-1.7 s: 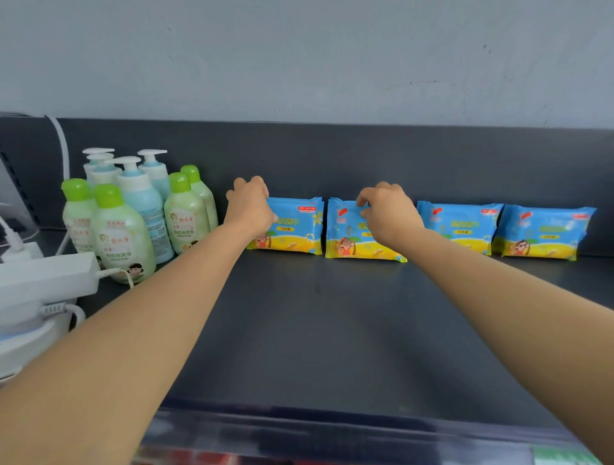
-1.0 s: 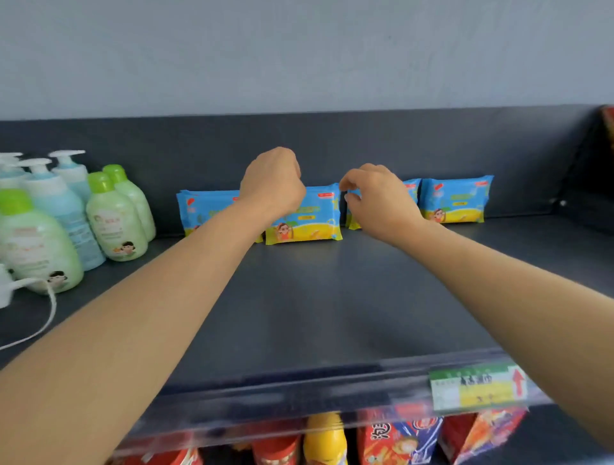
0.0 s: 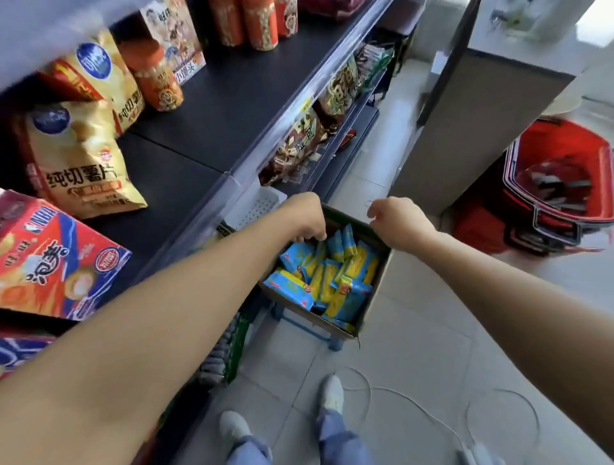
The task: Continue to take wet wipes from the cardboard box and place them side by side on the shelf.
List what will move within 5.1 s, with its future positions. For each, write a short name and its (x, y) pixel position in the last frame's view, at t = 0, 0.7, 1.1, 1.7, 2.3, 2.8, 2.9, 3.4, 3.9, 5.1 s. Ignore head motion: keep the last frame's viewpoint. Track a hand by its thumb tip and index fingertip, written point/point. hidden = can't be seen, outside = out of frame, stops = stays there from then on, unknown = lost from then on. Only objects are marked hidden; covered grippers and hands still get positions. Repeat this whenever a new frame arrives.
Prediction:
blue and yellow wet wipes pack: (335, 245) (335, 245) (336, 246) (322, 220) outside hidden hidden hidden hidden hidden
blue and yellow wet wipes pack: (348, 240) (348, 240) (346, 240) (346, 203) outside hidden hidden outside outside outside
left hand: (324, 235)/(314, 233) (331, 244)/(334, 226) (329, 246)/(336, 235) (315, 214)/(315, 210) outside unknown
right hand: (378, 218)/(368, 213) (353, 242)/(357, 243) (348, 243)/(352, 242) (359, 201)/(359, 202) outside unknown

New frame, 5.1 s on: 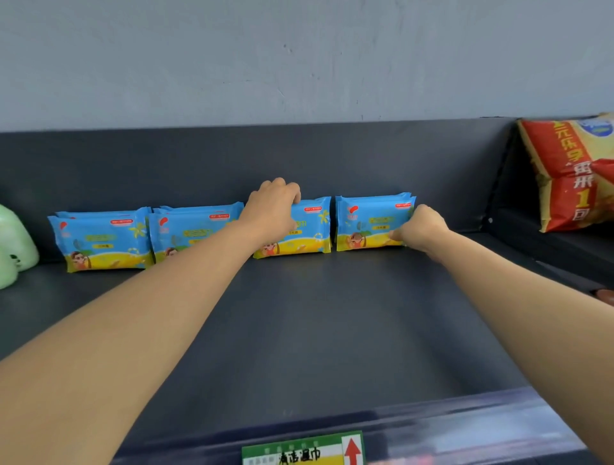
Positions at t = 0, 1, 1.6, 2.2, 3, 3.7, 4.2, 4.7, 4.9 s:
blue and yellow wet wipes pack: (296, 229) (276, 228) stops
blue and yellow wet wipes pack: (374, 223) (387, 220) stops
blue and yellow wet wipes pack: outside outside outside outside outside outside outside outside (381, 307)
blue and yellow wet wipes pack: outside outside outside outside outside outside outside outside (529, 283)
left hand: (295, 220)/(297, 197) (380, 231)/(388, 222) outside outside outside outside outside outside (373, 222)/(370, 250)
right hand: (395, 231)/(407, 220) (429, 218)/(431, 216) outside outside outside outside outside outside (535, 258)/(566, 231)

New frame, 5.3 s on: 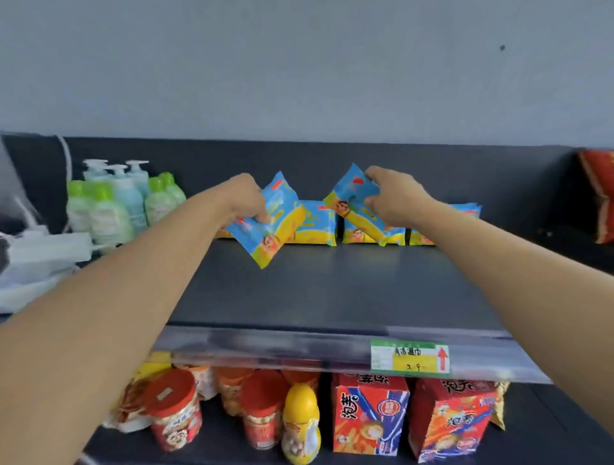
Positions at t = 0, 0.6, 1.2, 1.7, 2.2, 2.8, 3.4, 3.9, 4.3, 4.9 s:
blue and yellow wet wipes pack: (268, 221) (229, 228) (235, 221) stops
blue and yellow wet wipes pack: (362, 203) (305, 231) (300, 226) stops
left hand: (266, 223)/(261, 216) (225, 225)/(233, 212) (231, 215)/(237, 200) (233, 215)/(236, 194) (417, 226)/(423, 220) outside outside outside outside outside
right hand: (372, 197)/(362, 179) (300, 218)/(300, 206) (300, 214)/(299, 199) (304, 206)/(298, 190) (430, 228)/(426, 223) outside outside outside outside outside

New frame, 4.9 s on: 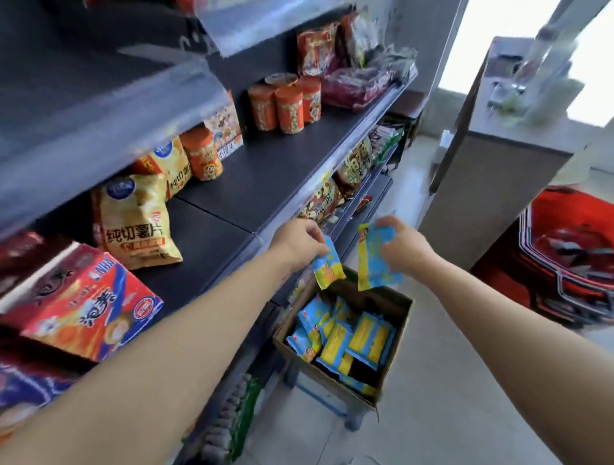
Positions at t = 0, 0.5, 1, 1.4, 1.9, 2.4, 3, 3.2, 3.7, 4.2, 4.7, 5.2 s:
blue and yellow wet wipes pack: (327, 264) (194, 78) hidden outside outside outside outside outside outside stops
blue and yellow wet wipes pack: (377, 256) (300, 102) outside outside outside outside outside outside outside stops
left hand: (327, 251)/(324, 248) (141, 37)/(149, 20) unknown
right hand: (394, 244)/(375, 223) (324, 92)/(321, 97) outside outside outside outside outside outside outside outside (339, 182)/(321, 174) (377, 297)/(371, 297)

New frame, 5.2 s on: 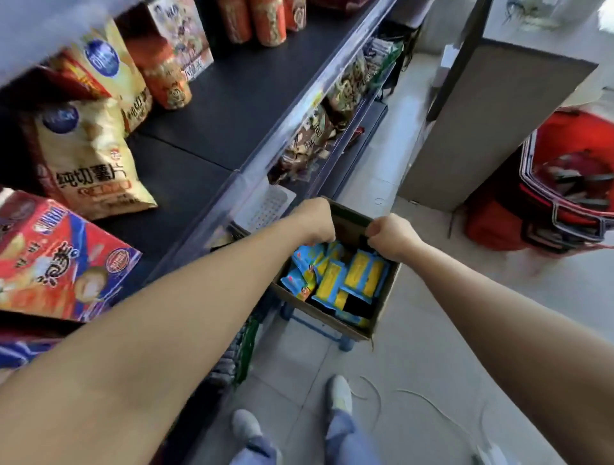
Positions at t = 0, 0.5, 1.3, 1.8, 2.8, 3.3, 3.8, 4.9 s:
blue and yellow wet wipes pack: (330, 283) (330, 283) (340, 272) (317, 241) outside hidden hidden hidden
blue and yellow wet wipes pack: (364, 274) (361, 273) (354, 278) (338, 252) outside hidden hidden hidden
left hand: (330, 236)/(325, 234) (332, 275)/(327, 275) (341, 274)/(339, 268) (311, 240)/(311, 235) outside unknown
right hand: (376, 237)/(369, 237) (367, 266)/(369, 256) (360, 263)/(357, 255) (351, 236)/(351, 239) outside unknown

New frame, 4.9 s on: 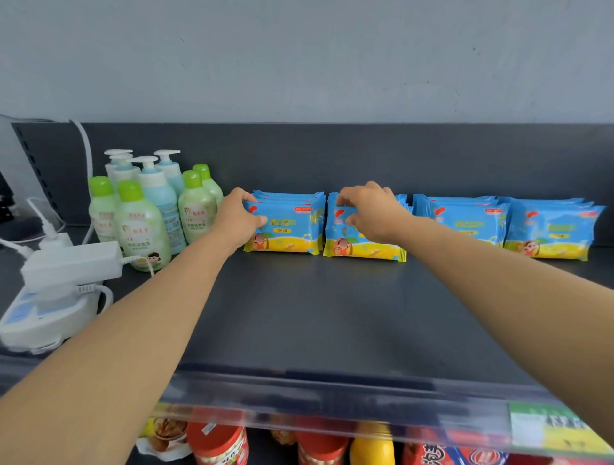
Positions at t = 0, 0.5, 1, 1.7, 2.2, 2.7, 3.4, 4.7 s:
left hand: (263, 217)/(254, 200) (269, 223)/(250, 198) (281, 206)/(273, 183) outside outside outside outside outside
right hand: (349, 214)/(338, 198) (356, 229)/(346, 195) (378, 206)/(363, 188) outside unknown

